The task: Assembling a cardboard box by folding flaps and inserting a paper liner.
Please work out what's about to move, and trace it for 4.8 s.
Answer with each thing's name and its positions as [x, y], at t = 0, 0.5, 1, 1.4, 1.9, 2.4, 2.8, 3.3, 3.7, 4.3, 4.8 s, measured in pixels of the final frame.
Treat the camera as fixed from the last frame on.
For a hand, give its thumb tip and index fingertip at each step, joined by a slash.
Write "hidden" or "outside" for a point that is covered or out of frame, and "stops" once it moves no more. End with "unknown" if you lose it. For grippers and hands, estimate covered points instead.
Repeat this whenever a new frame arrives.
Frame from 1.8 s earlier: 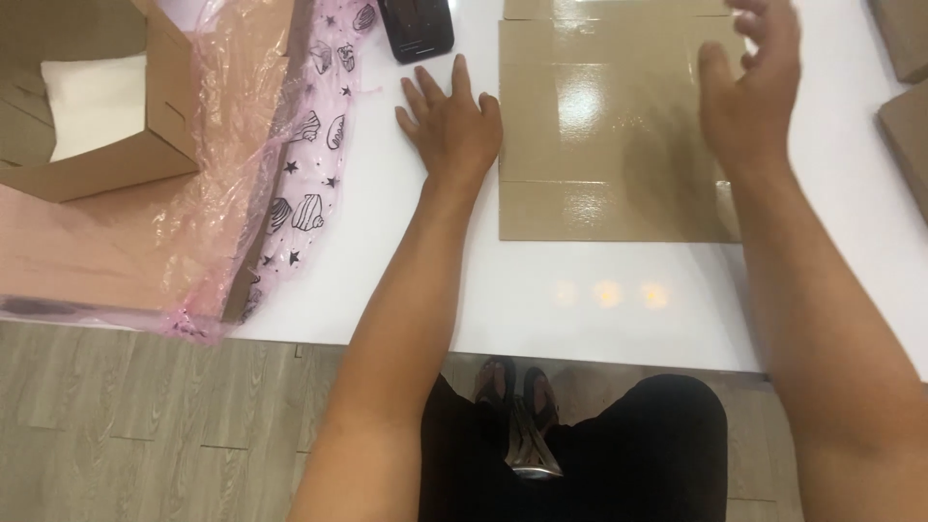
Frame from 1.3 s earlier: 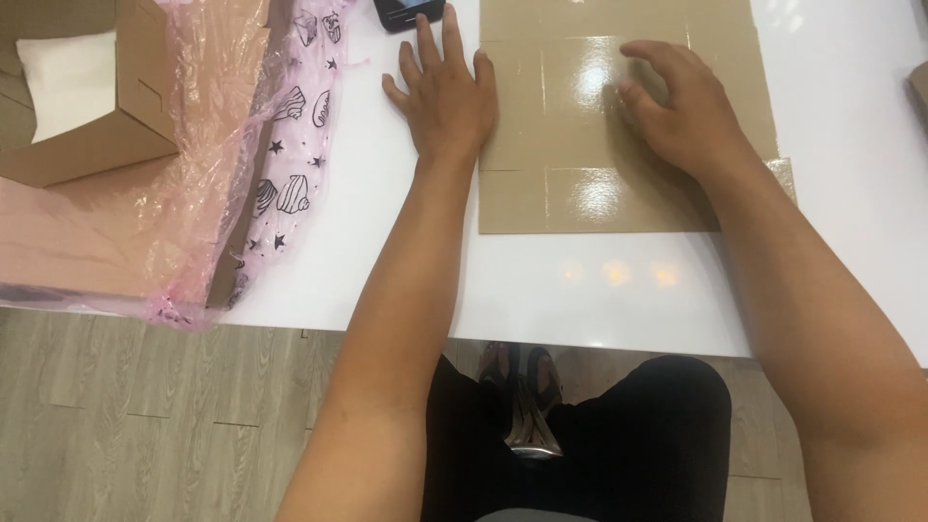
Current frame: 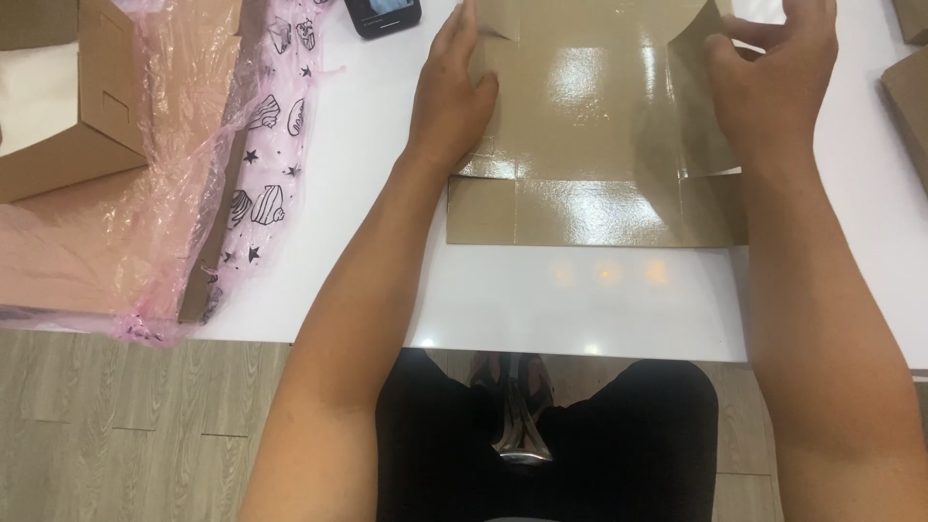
brown cardboard box blank with window: [597, 104] [599, 90] [596, 87] [601, 90] [605, 98] [606, 110] [583, 93] [589, 86] stops
left hand: [482, 74]/outside [454, 15]/outside [511, 1]/[543, 19] [524, 44]/[516, 31] [552, 56]/[541, 42] [546, 46]/[565, 59] [523, 44]/[534, 43] [458, 65]/[430, 27] [455, 57]/[428, 10] [455, 56]/[429, 11] [451, 51]/[424, 9]
right hand: [729, 46]/outside [715, 62]/outside [688, 59]/[713, 0] outside/[723, 27] [714, 8]/[714, 56] [638, 52]/[664, 55] [635, 55]/[625, 62] [661, 43]/[661, 58] [658, 44]/[653, 58] stops

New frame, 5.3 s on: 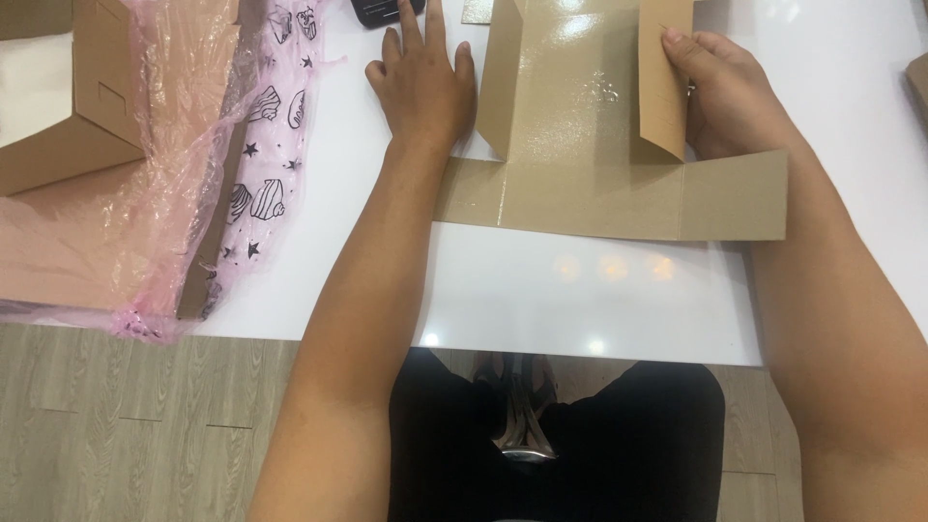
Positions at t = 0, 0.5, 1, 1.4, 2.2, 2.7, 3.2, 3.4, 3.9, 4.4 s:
left hand: [459, 46]/outside [466, 50]/outside [461, 50]/outside [459, 48]/[432, 0] [457, 51]/outside [458, 48]/outside [457, 48]/outside [458, 48]/outside [472, 33]/[469, 7] [563, 60]/[531, 32]

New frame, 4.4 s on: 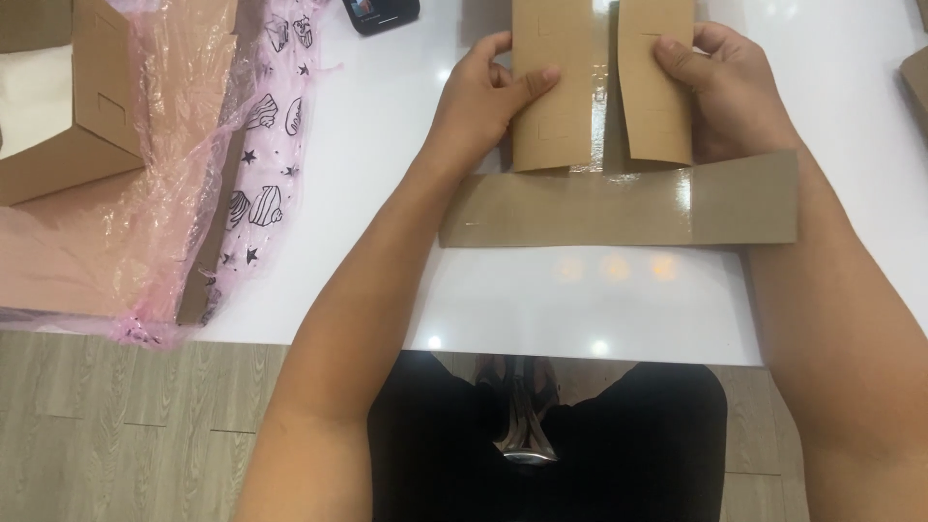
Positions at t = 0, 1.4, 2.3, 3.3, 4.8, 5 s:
brown cardboard box blank with window: [602, 87] [617, 25] [605, 42] [597, 43] [608, 23] [614, 22]
left hand: [555, 66]/[524, 38] [505, 45]/[478, 7] [611, 161]/[616, 80] [604, 152]/[580, 81] [565, 121]/[515, 53] [581, 141]/[539, 62]
right hand: [658, 39]/[657, 41] outside [601, 64]/[586, 44] [621, 56]/[618, 29] [703, 22]/outside [678, 40]/[661, 25]

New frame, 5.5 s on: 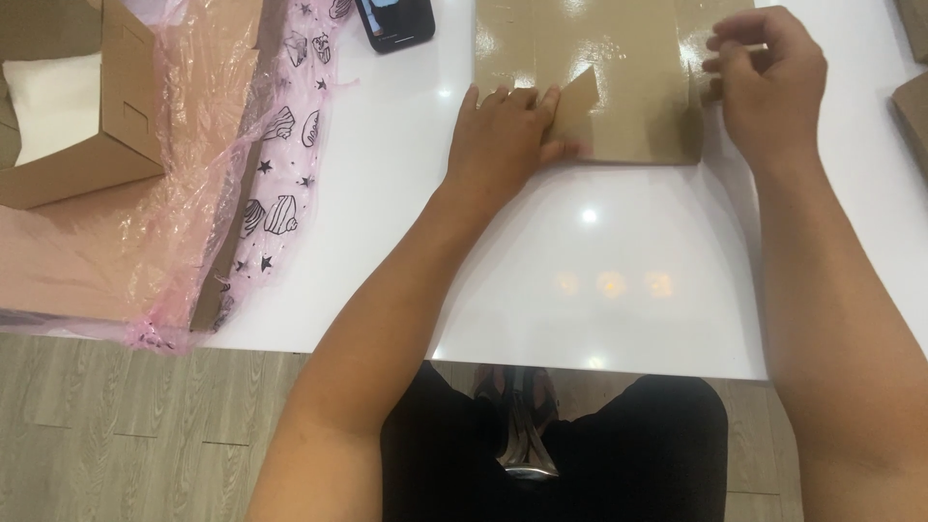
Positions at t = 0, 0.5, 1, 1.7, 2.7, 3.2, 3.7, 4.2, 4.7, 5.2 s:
brown cardboard box blank with window: [609, 43] [602, 44] [606, 38] [597, 49] [616, 38] [619, 32] [610, 47] [589, 55] [597, 101] [634, 115]
left hand: [580, 145]/[550, 87] [563, 91]/[533, 117] [540, 92]/[530, 104] [540, 93]/[516, 44] [539, 57]/[526, 37] [525, 102]/[551, 17] [559, 116]/[586, 76] [582, 139]/[574, 74] [525, 82]/[514, 55] [587, 134]/[511, 37]
right hand: [734, 50]/[715, 37] [629, 147]/[624, 87] [651, 119]/[655, 66] [634, 102]/[670, 37] [721, 21]/outside [730, 63]/outside [658, 82]/outside [602, 137]/[609, 71] [669, 84]/[686, 43] [740, 53]/[796, 23]

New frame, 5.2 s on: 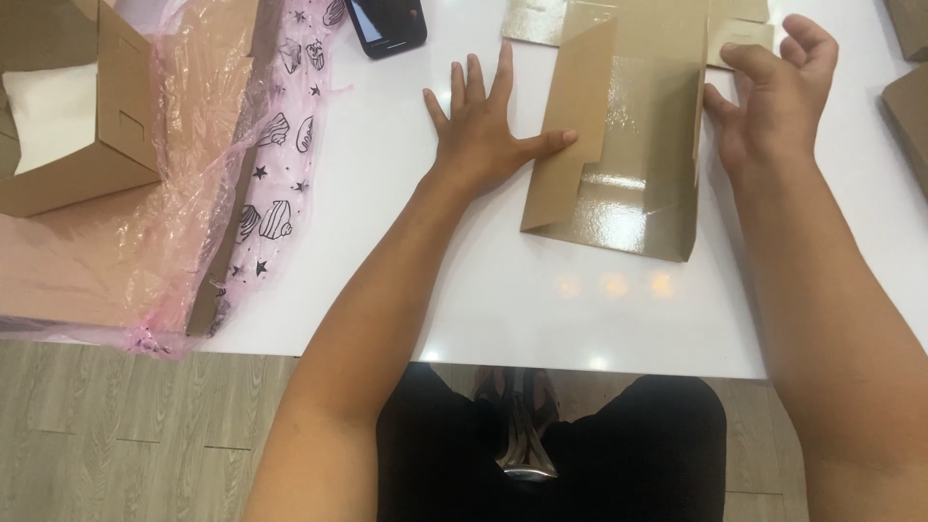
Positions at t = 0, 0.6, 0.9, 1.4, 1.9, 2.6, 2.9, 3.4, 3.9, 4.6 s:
brown cardboard box blank with window: [624, 116] [619, 118] [615, 123] [607, 125] [602, 153] [597, 170] [591, 166] [587, 163] [582, 159] [578, 161]
left hand: [577, 136]/[500, 41] [564, 96]/[516, 42] [568, 100]/[525, 40] [542, 55]/[489, 21] [555, 93]/[518, 14] [586, 115]/[559, 83] [502, 79]/[508, 20] [466, 124]/[502, 28] [526, 114]/[525, 69] [518, 86]/[516, 52]
right hand: [727, 53]/[782, 23] [751, 51]/[813, 24] [744, 61]/[779, 39] [752, 55]/[767, 19] [698, 71]/[699, 31] [605, 116]/[602, 87] [724, 90]/[691, 39] [723, 131]/[685, 34] [639, 110]/[632, 80] [649, 85]/[642, 73]

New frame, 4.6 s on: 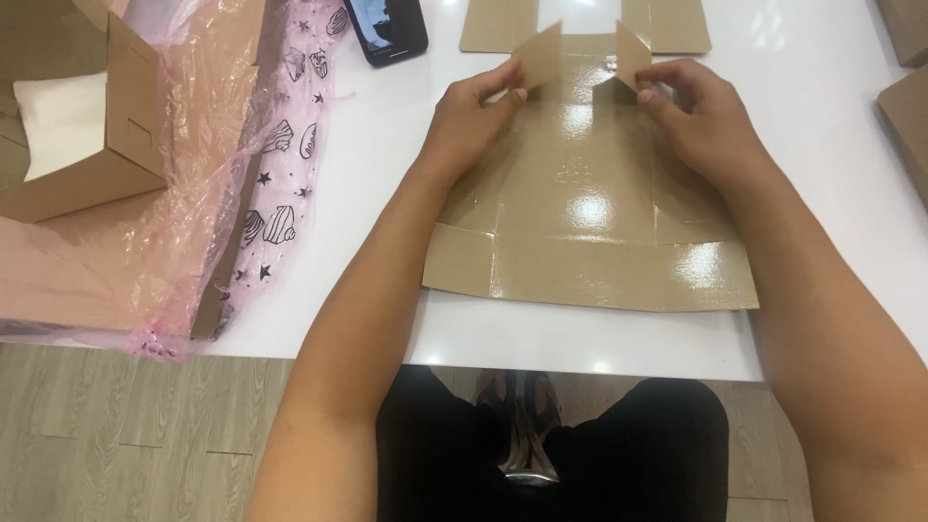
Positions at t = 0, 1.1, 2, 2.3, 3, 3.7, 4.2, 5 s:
brown cardboard box blank with window: [577, 167] [585, 171] [584, 187] [584, 176] [577, 177] [599, 192] [571, 194] [580, 227]
left hand: [517, 94]/[515, 61] [510, 69]/[472, 49] [515, 117]/[493, 92] [519, 109]/[482, 106] [516, 119]/[529, 115] [517, 137]/[533, 129] [520, 84]/[506, 82] [519, 132]/[526, 46]
right hand: [645, 92]/[639, 81] [708, 40]/[710, 31] [654, 121]/[724, 85] [658, 111]/[725, 93] [642, 117]/[652, 117] [658, 138]/[643, 112] [657, 94]/[658, 72] [674, 87]/[672, 6]

